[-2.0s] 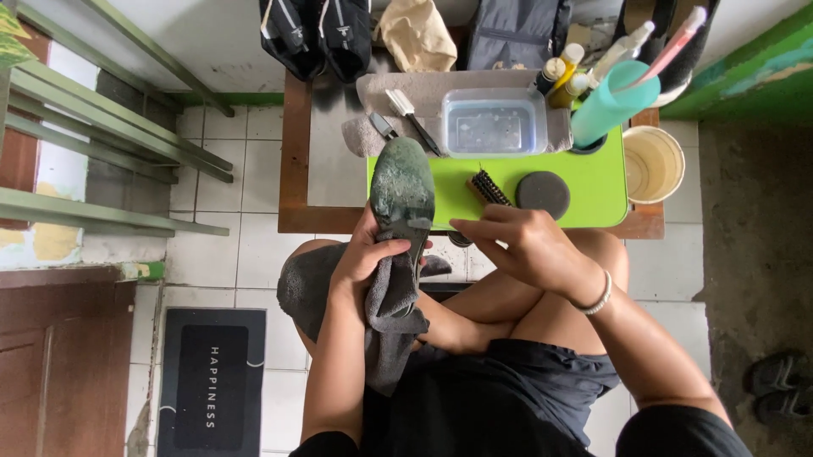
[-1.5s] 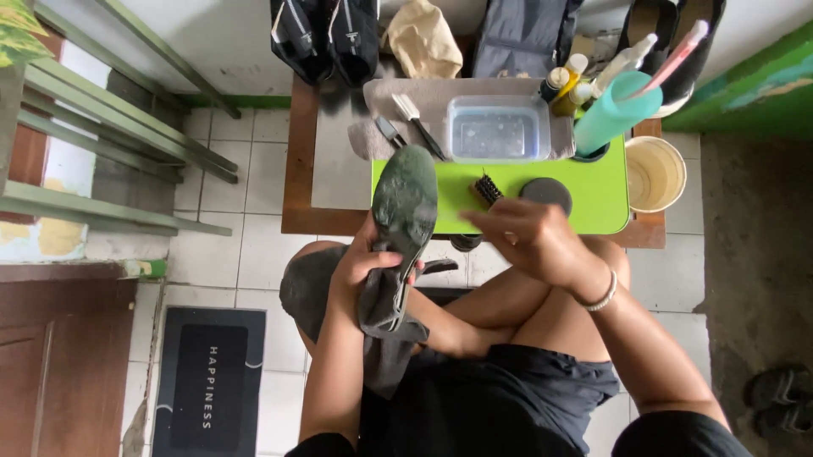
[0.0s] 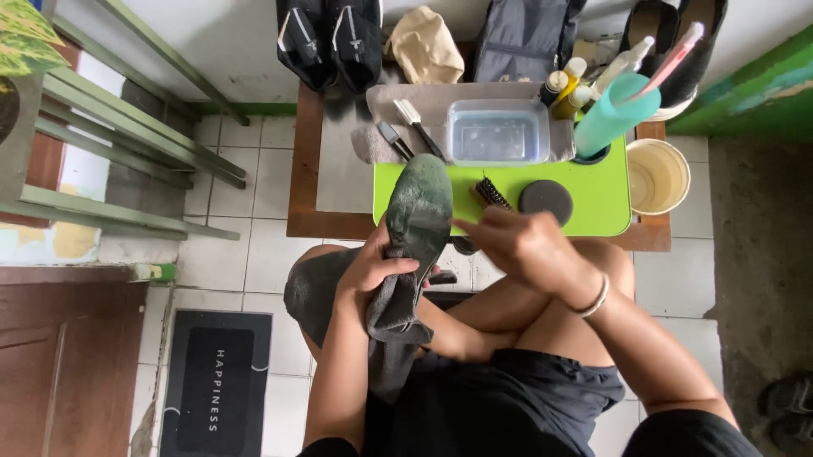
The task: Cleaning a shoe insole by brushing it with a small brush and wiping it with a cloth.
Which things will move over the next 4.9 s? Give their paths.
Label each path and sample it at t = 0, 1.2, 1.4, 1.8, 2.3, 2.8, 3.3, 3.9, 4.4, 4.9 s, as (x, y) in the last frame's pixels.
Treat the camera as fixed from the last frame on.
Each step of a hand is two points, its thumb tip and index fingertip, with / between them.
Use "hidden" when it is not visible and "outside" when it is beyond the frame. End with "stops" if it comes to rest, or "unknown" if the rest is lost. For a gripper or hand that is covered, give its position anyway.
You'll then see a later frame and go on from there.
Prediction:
green shoe: (419, 213) (433, 221) (434, 220) (433, 214) (430, 219) (427, 216) (426, 207) (426, 219) (433, 223) (436, 220)
white toothbrush: (447, 222) hidden hidden (432, 224) (450, 210) (452, 203) (453, 197) (456, 189) (456, 197) (456, 204)
left hand: (420, 270)/(418, 204) (436, 277)/(439, 217) (435, 281)/(437, 219) (430, 276)/(430, 214) (425, 266)/(426, 208) (424, 265)/(423, 205) (426, 262)/(425, 206) (432, 276)/(427, 205) (434, 281)/(432, 209) (435, 277)/(435, 207)
right hand: (477, 236)/(457, 229) (478, 208)/(454, 198) (471, 219)/(456, 217) (460, 235)/(445, 225) (477, 224)/(453, 212) (479, 229)/(460, 210) (494, 241)/(472, 231) (480, 203)/(465, 195) (483, 214)/(464, 197) (481, 221)/(458, 207)

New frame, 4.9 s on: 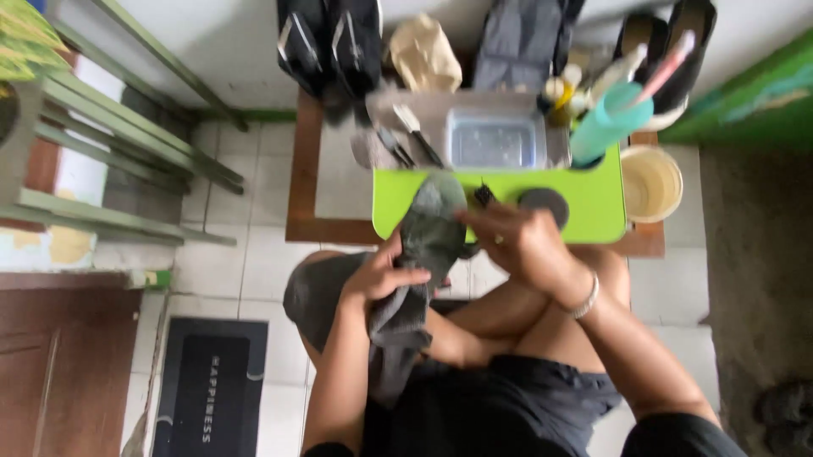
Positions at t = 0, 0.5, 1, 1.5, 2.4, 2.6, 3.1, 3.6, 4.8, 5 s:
green shoe: (433, 228) (434, 229) (415, 223) (417, 218) (427, 225) (429, 229) (421, 226) (428, 232) (416, 232) (416, 226)
white toothbrush: (452, 213) (475, 178) (491, 152) (506, 146) (482, 178) (457, 195) (451, 222) (458, 223) (456, 251) (456, 222)
left hand: (433, 285)/(432, 216) (433, 288)/(429, 216) (417, 273)/(410, 215) (419, 270)/(410, 215) (422, 277)/(413, 201) (422, 277)/(414, 202) (420, 276)/(407, 199) (421, 281)/(413, 210) (418, 275)/(399, 197) (418, 277)/(407, 205)
right hand: (478, 229)/(454, 216) (475, 228)/(453, 221) (505, 161)/(499, 157) (513, 156)/(508, 149) (499, 198)/(487, 186) (478, 214)/(460, 201) (472, 238)/(456, 226) (473, 248)/(464, 229) (470, 277)/(461, 257) (468, 242)/(461, 224)

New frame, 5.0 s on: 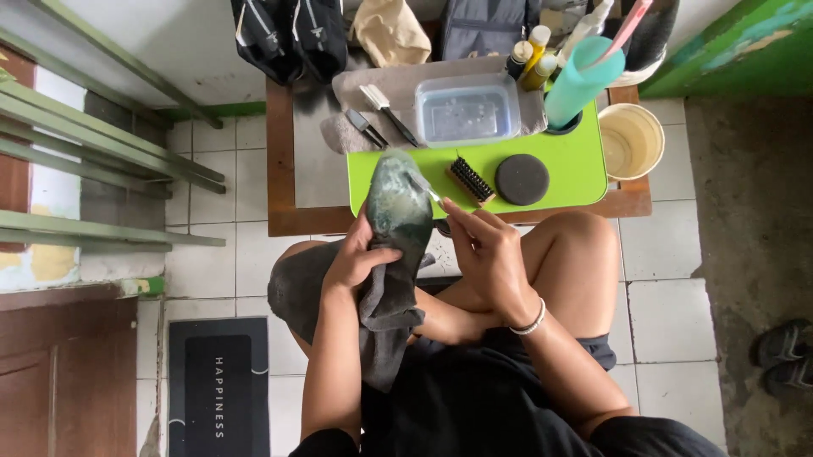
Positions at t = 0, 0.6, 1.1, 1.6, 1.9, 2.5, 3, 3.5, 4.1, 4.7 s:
white toothbrush: (437, 199) (437, 215) (447, 220) (446, 226) (446, 212) (436, 206) (435, 197) (434, 224) (432, 206) (432, 204)
left hand: (406, 259)/(389, 187) (404, 258)/(382, 189) (404, 261)/(388, 196) (415, 262)/(401, 194) (412, 263)/(401, 199) (410, 257)/(399, 197) (418, 263)/(406, 198) (413, 263)/(400, 193) (363, 200)/(396, 174) (368, 182)/(406, 172)
right hand: (451, 220)/(442, 201) (452, 236)/(443, 218) (462, 245)/(453, 224) (463, 248)/(451, 228) (458, 228)/(448, 213) (450, 228)/(438, 206) (448, 219)/(434, 204) (459, 234)/(430, 226) (448, 224)/(434, 208) (448, 223)/(433, 207)

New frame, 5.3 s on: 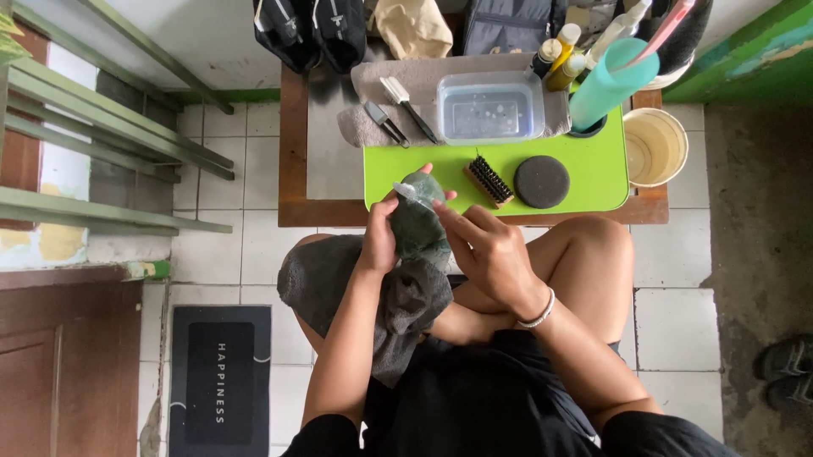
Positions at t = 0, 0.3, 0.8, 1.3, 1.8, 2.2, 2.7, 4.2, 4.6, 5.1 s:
white toothbrush: (426, 203) (436, 187) (419, 198) (440, 211) (448, 213) (448, 216) (453, 197) (439, 191) (434, 201) (434, 200)
left hand: (397, 198)/(427, 163) (408, 199)/(435, 168) (409, 204)/(417, 184) (414, 187)/(433, 171) (401, 187)/(425, 180) (398, 188)/(421, 177) (404, 186)/(416, 173) (398, 200)/(416, 179) (403, 195)/(414, 178) (397, 202)/(417, 189)
right hand: (451, 222)/(435, 209) (459, 208)/(443, 197) (445, 215)/(427, 206) (460, 232)/(443, 217) (469, 232)/(456, 217) (467, 237)/(456, 219) (467, 219)/(458, 200) (456, 216)/(443, 201) (453, 223)/(434, 206) (451, 222)/(436, 208)

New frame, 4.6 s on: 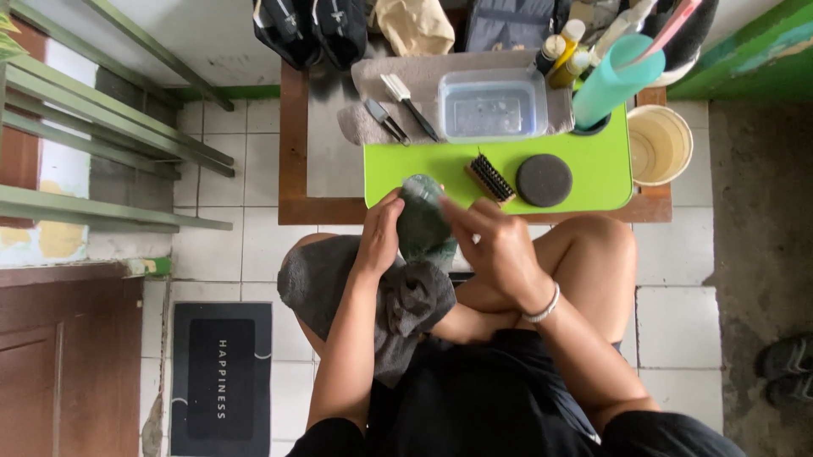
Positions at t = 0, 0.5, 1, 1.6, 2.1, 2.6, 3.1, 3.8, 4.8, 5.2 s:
white toothbrush: (437, 199) (438, 199) (437, 210) (445, 198) (446, 215) (445, 215) (453, 217) (459, 221) (443, 244) (452, 252)
left hand: (405, 193)/(416, 176) (399, 200)/(419, 186) (393, 207)/(414, 206) (396, 207)/(414, 199) (389, 206)/(406, 187) (393, 206)/(409, 186) (396, 207)/(415, 195) (403, 207)/(417, 212) (403, 195)/(411, 206) (400, 195)/(411, 204)
right hand: (456, 221)/(437, 205) (454, 220)/(439, 206) (457, 227)/(437, 216) (463, 219)/(450, 208) (462, 233)/(450, 218) (457, 233)/(447, 213) (461, 234)/(453, 214) (474, 240)/(459, 225) (469, 257)/(447, 246) (471, 270)/(456, 253)

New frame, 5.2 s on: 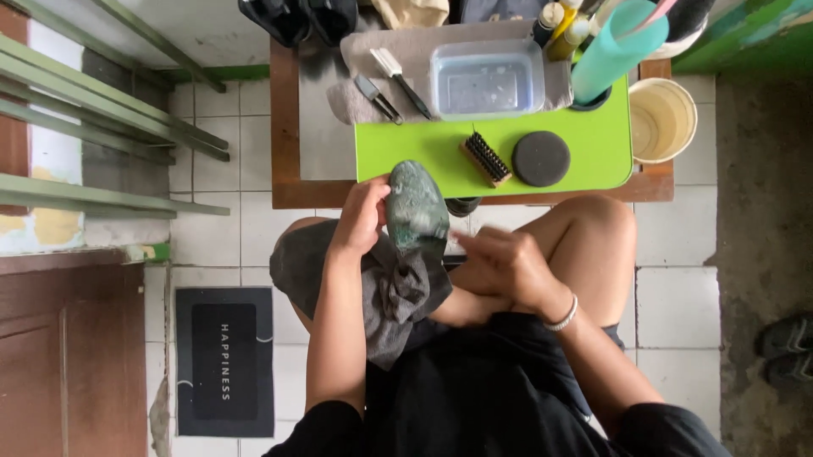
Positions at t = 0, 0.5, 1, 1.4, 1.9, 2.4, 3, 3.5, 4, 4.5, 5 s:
green shoe: (415, 209) (415, 204) (410, 208) (401, 196) (373, 157) (401, 172) (426, 183) (423, 172) (416, 173) (414, 210) (414, 212)
dark gray towel: (391, 287) (391, 283) (387, 316) (400, 270) (388, 270) (393, 279) (400, 288) (398, 296) (395, 307) (389, 313) (391, 316)
white toothbrush: (448, 236) (464, 232) (453, 236) (481, 220) (586, 99) (577, 100) stops
round black sponge: (540, 159) (540, 159) (540, 159) (540, 159) (540, 159) (540, 159) (547, 159) (435, 219) (417, 219) (431, 139) (445, 172)
left hand: (396, 177)/(407, 187) (389, 181)/(405, 187) (407, 283)/(387, 237) (426, 266)/(406, 237) (398, 229)/(374, 190) (424, 243)/(403, 199) (439, 252)/(426, 198) (434, 257)/(417, 198) (427, 271)/(404, 201) (424, 282)/(401, 206) (428, 284)/(399, 207)
right hand: (469, 254)/(454, 237) (464, 246)/(457, 246) (458, 251)/(452, 248) (476, 237)/(473, 236) (579, 108)/(581, 100) (569, 111)/(572, 101) (535, 173)/(567, 154) (451, 244)/(417, 233) (441, 236)/(402, 234) (471, 144)/(414, 131) (477, 166)/(430, 145)

